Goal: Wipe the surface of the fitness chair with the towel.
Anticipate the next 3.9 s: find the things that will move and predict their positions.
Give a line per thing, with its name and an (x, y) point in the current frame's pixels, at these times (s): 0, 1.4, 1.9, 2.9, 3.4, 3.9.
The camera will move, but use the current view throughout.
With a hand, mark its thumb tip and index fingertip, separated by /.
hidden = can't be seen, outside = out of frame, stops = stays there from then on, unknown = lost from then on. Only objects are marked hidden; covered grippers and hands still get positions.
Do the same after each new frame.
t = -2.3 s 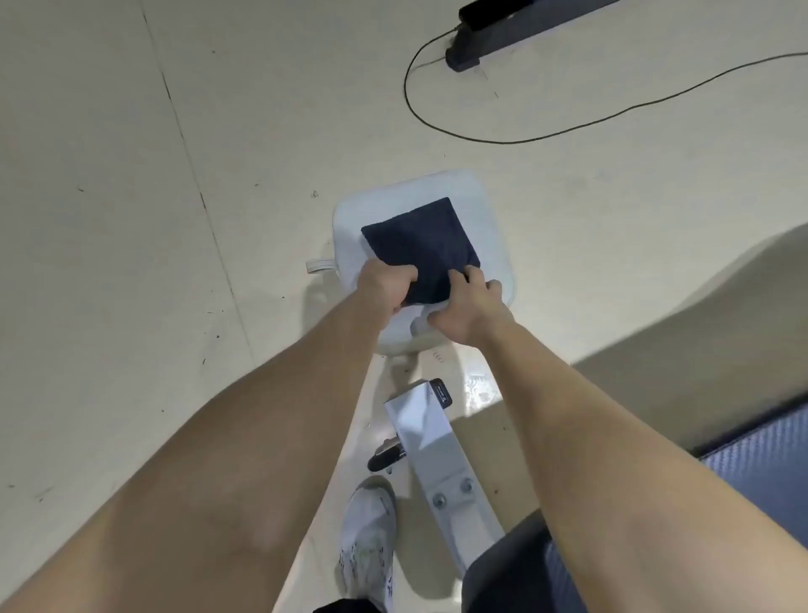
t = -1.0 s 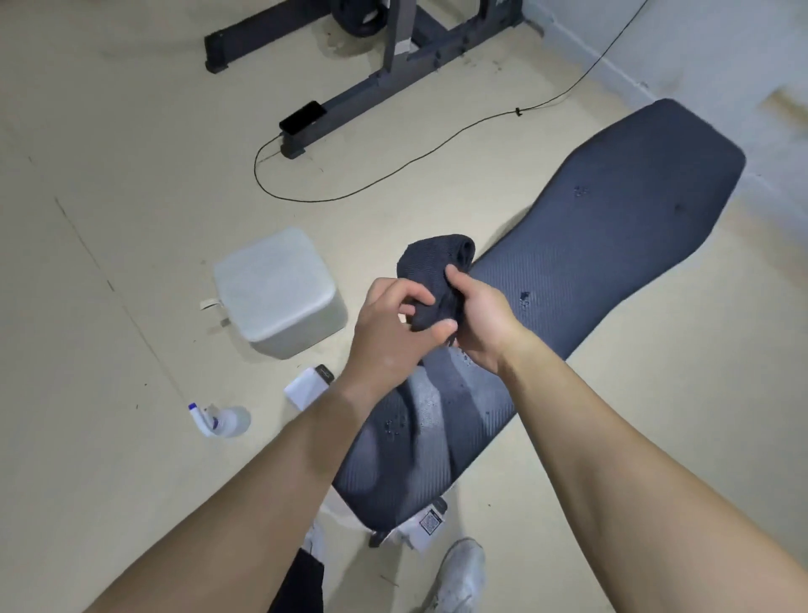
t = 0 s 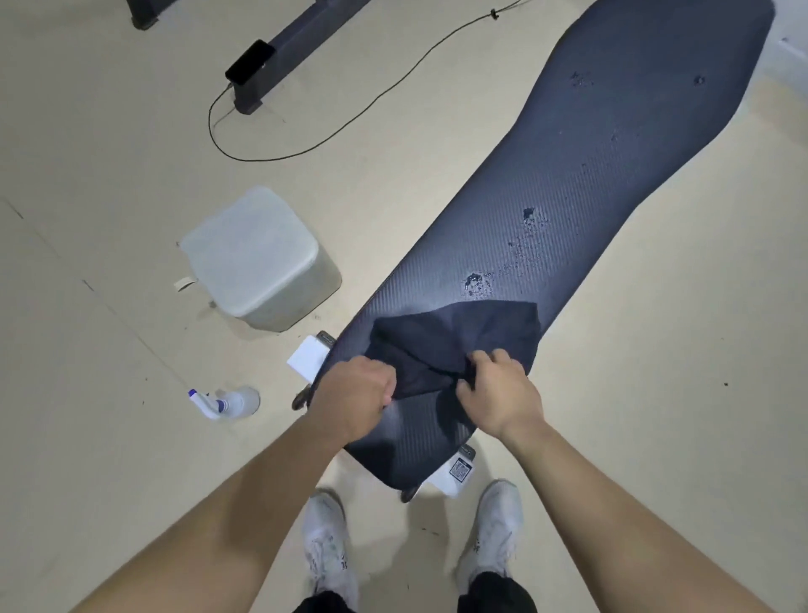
dark navy towel: (442, 348) (380, 379) (434, 355) (511, 234) (387, 372) (420, 375)
left hand: (377, 393)/(384, 397) (358, 408)/(345, 371) (428, 376)/(404, 343) (489, 261)/(487, 224) (365, 405)/(370, 365) (409, 396)/(413, 357)
right hand: (462, 380)/(468, 361) (378, 417)/(385, 375) (446, 374)/(456, 333) (508, 250)/(524, 220) (386, 391)/(401, 353) (427, 383)/(449, 348)

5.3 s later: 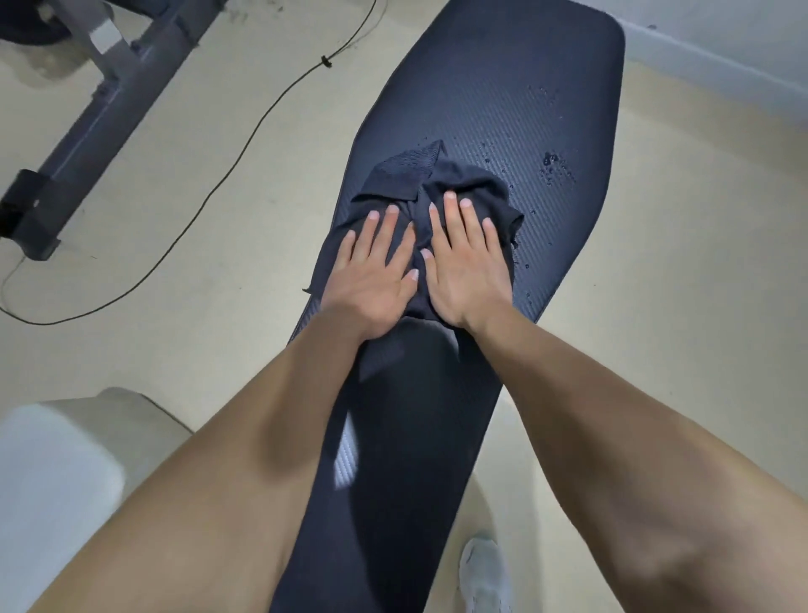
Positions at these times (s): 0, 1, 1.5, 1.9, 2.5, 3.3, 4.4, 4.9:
dark navy towel: (419, 227) (214, 561) outside outside outside outside outside outside
left hand: (412, 269)/(405, 223) outside/(172, 591) outside outside outside outside outside outside
right hand: (431, 249)/(441, 205) (165, 612)/(183, 543) outside outside outside outside outside outside

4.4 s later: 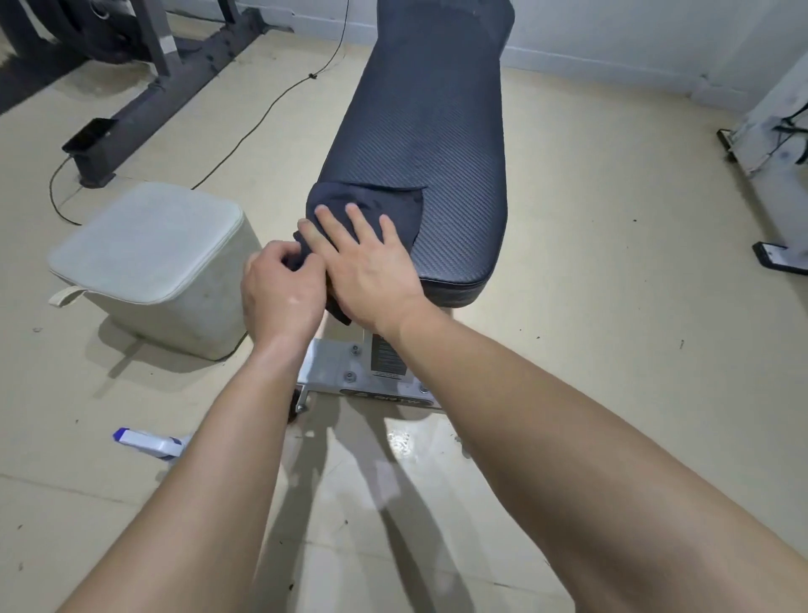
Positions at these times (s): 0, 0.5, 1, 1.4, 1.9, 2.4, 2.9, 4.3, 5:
dark navy towel: (361, 234) (403, 271) (448, 250) (337, 242) (431, 280) (384, 254) (493, 259) (507, 157) (503, 149)
left hand: (309, 252)/(316, 256) (380, 212)/(384, 205) (439, 266)/(464, 266) (331, 146)/(347, 134) (389, 212)/(392, 193) (378, 217)/(389, 197) (456, 185)/(448, 171) (480, 121)/(466, 114) (485, 123)/(469, 111)
right hand: (329, 268)/(309, 218) (455, 281)/(429, 257) (450, 252)/(484, 199) (348, 262)/(314, 227) (452, 304)/(426, 288) (405, 285)/(363, 268) (489, 259)/(510, 250) (506, 148)/(498, 149) (506, 131)/(497, 136)

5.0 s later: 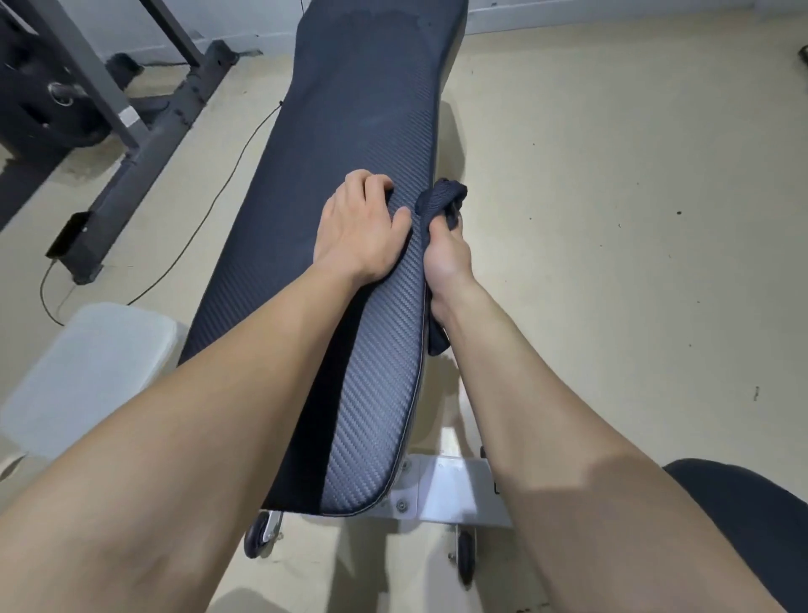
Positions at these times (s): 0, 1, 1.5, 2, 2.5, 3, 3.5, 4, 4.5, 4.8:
dark navy towel: (437, 227) (285, 298) (257, 303) (262, 213) (266, 188) (207, 355) (225, 317) (217, 264) (268, 248) (347, 145)
left hand: (402, 205)/(385, 185) (175, 253)/(190, 244) (249, 290)/(195, 301) (233, 201)/(252, 222) (247, 183)/(271, 209) (175, 351)/(221, 370) (184, 313)/(201, 337) (273, 279)/(266, 240) (315, 266)/(300, 262) (381, 150)/(383, 143)
right hand: (430, 210)/(429, 207) (184, 321)/(171, 260) (263, 239)/(269, 213) (261, 237)/(264, 209) (261, 237)/(262, 206) (264, 239)/(268, 209) (262, 242)/(266, 211) (301, 243)/(294, 231) (349, 232)/(326, 223) (428, 142)/(372, 140)

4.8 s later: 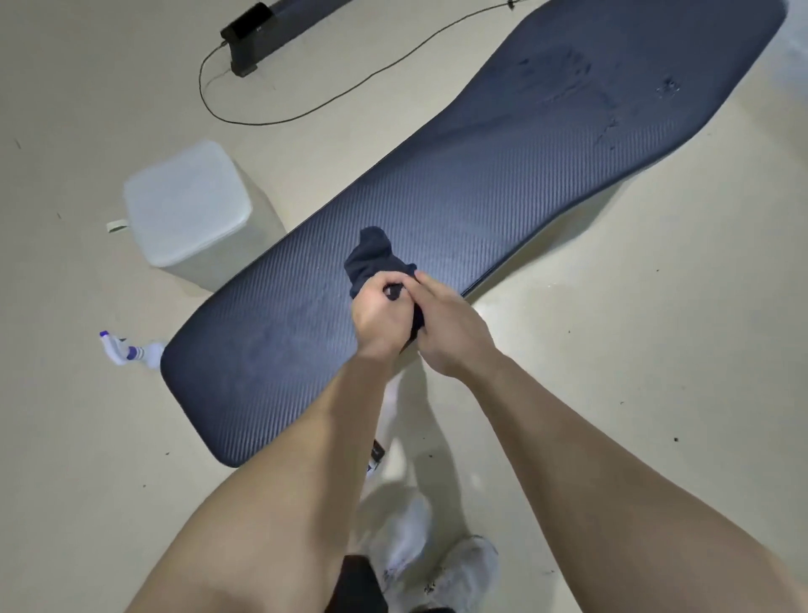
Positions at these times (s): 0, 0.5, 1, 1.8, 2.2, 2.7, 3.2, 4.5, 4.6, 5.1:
dark navy towel: (381, 272) (386, 258) (433, 172) (659, 2) (672, 56) (515, 166) (525, 157) (521, 83) (511, 113) (658, 11)
left hand: (403, 290)/(412, 283) (314, 238)/(326, 236) (407, 177)/(393, 166) outside (675, 84)/(664, 75) (472, 182)/(455, 171) (498, 184)/(474, 181) (521, 138)/(483, 141) (515, 158)/(476, 163) (647, 33)/(613, 37)
right hand: (426, 322)/(404, 278) (364, 283)/(336, 233) (418, 191)/(393, 155) (629, 49)/outside (673, 113)/(659, 45) (492, 184)/(476, 154) (524, 186)/(493, 152) (513, 99)/(481, 76) (510, 137)/(474, 117) (642, 33)/(608, 19)

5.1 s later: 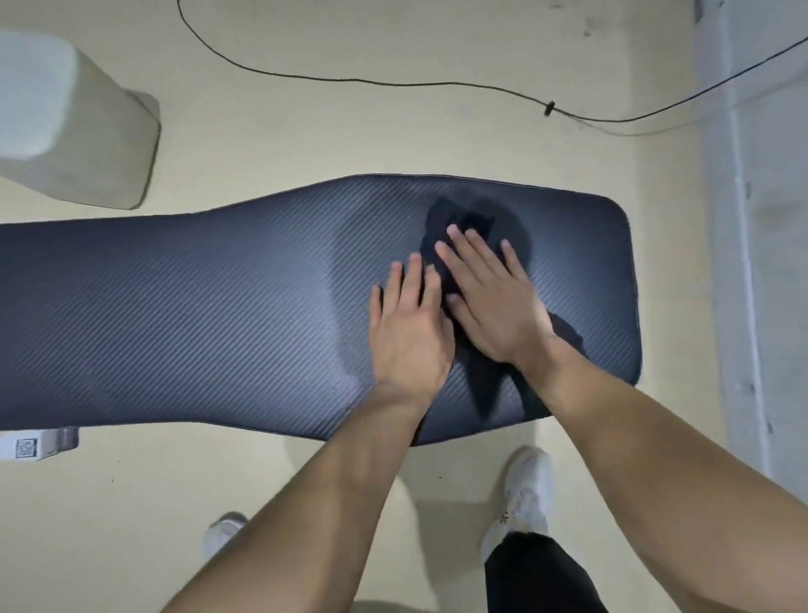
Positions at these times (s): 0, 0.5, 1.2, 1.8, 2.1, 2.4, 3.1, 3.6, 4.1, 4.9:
dark navy towel: (495, 284) (590, 301) (253, 223) (30, 235) (56, 230) (225, 219) (510, 225) (603, 227) (615, 224) (376, 374)
left hand: (437, 305)/(427, 273) (450, 300)/(445, 256) (151, 269)/(143, 246) outside (26, 285)/(15, 264) (228, 266)/(206, 241) (497, 248)/(468, 217) (599, 229)/(553, 202) (637, 236)/(586, 203) (364, 458)/(328, 436)
right hand: (455, 295)/(448, 247) (559, 307)/(578, 268) (168, 210)/(189, 216) outside outside/(21, 224) (181, 208)/(212, 208) (465, 175)/(481, 181) (561, 179)/(565, 198) (596, 185)/(595, 204) (367, 435)/(319, 424)

